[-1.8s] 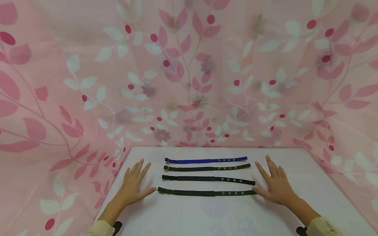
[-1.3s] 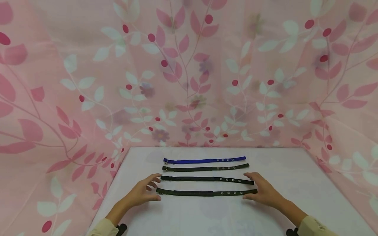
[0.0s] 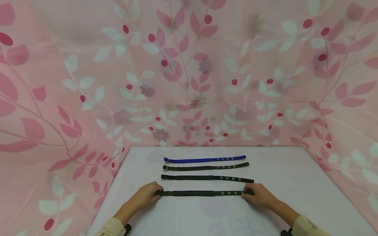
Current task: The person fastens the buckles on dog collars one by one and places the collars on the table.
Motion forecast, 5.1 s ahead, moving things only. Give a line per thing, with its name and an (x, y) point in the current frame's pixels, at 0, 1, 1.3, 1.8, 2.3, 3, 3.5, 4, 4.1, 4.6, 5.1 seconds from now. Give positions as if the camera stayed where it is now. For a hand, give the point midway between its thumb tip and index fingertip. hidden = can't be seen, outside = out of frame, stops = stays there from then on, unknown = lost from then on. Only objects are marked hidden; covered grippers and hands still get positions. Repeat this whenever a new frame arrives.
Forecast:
dark green dog collar: (204, 193) (204, 181) (203, 187) (200, 186) (201, 189) (199, 190) (200, 195) (201, 201) (201, 200) (200, 200) (202, 203)
left hand: (160, 195) (158, 178) (155, 176) (159, 176) (159, 172) (158, 166) (167, 169) (176, 169) (179, 170) (181, 171) (190, 175)
right hand: (241, 197) (244, 175) (241, 176) (236, 177) (238, 167) (225, 171) (221, 174) (215, 175) (213, 177) (212, 178) (206, 181)

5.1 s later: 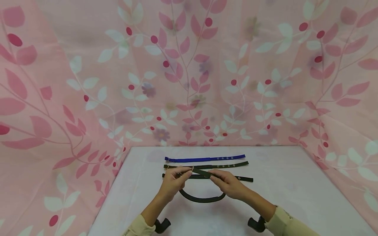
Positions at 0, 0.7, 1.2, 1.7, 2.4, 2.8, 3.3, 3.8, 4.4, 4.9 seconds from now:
dark green dog collar: (203, 200) (204, 206) (204, 209) (200, 206) (201, 206) (201, 208) (201, 207) (202, 209) (202, 212) (200, 209)
left hand: (191, 173) (197, 179) (198, 177) (194, 174) (194, 174) (197, 177) (198, 178) (199, 180) (203, 185) (198, 186)
right hand: (207, 179) (204, 182) (201, 183) (200, 177) (206, 184) (204, 184) (203, 184) (202, 183) (200, 185) (203, 184)

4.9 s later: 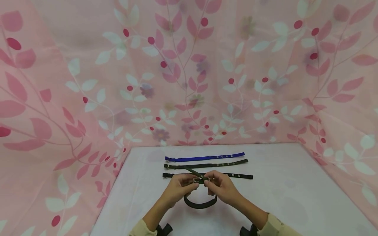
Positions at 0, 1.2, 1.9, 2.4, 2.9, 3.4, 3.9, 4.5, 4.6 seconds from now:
dark green dog collar: (200, 206) (198, 208) (198, 208) (198, 205) (197, 203) (197, 201) (198, 201) (197, 202) (194, 201)
right hand: (203, 182) (204, 183) (204, 173) (201, 176) (202, 175) (203, 166) (211, 157) (204, 169) (205, 167)

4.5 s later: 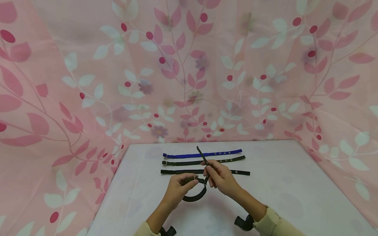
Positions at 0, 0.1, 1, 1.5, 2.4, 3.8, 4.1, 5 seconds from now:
dark green dog collar: (196, 198) (193, 197) (188, 192) (186, 191) (187, 195) (190, 202) stops
left hand: (196, 180) (194, 179) (189, 173) (189, 173) (191, 178) (193, 179) (194, 179) (199, 181)
right hand: (203, 166) (204, 164) (200, 176) (198, 178) stops

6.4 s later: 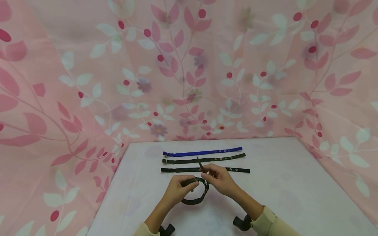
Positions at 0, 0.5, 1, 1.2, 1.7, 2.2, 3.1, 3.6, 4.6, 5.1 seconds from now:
dark green dog collar: (193, 202) (194, 200) (194, 200) (193, 202) (191, 201) (190, 200) (184, 199) (186, 204) (190, 206) (189, 205)
left hand: (197, 184) (198, 187) (198, 184) (198, 186) (195, 182) (193, 184) (188, 179) (193, 184) (189, 178) (188, 174)
right hand: (199, 174) (198, 174) (204, 169) (204, 172) (202, 171) (202, 171) (199, 182) (196, 186) (195, 179) (194, 180)

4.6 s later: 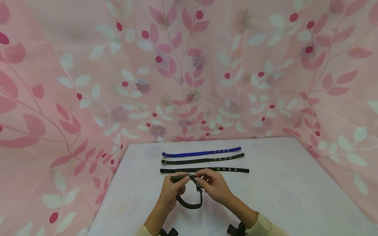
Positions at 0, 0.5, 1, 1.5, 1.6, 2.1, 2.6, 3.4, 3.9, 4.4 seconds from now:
dark green dog collar: (189, 206) (188, 204) (191, 202) (187, 203) (188, 201) (177, 200) (168, 195) stops
left hand: (188, 178) (187, 174) (188, 173) (184, 173) (181, 172) (172, 184) (162, 187) (160, 190) (159, 191) (157, 187)
right hand: (194, 179) (193, 180) (193, 175) (191, 178) (191, 177) (181, 175) (172, 185) (173, 187) (173, 188) (176, 183)

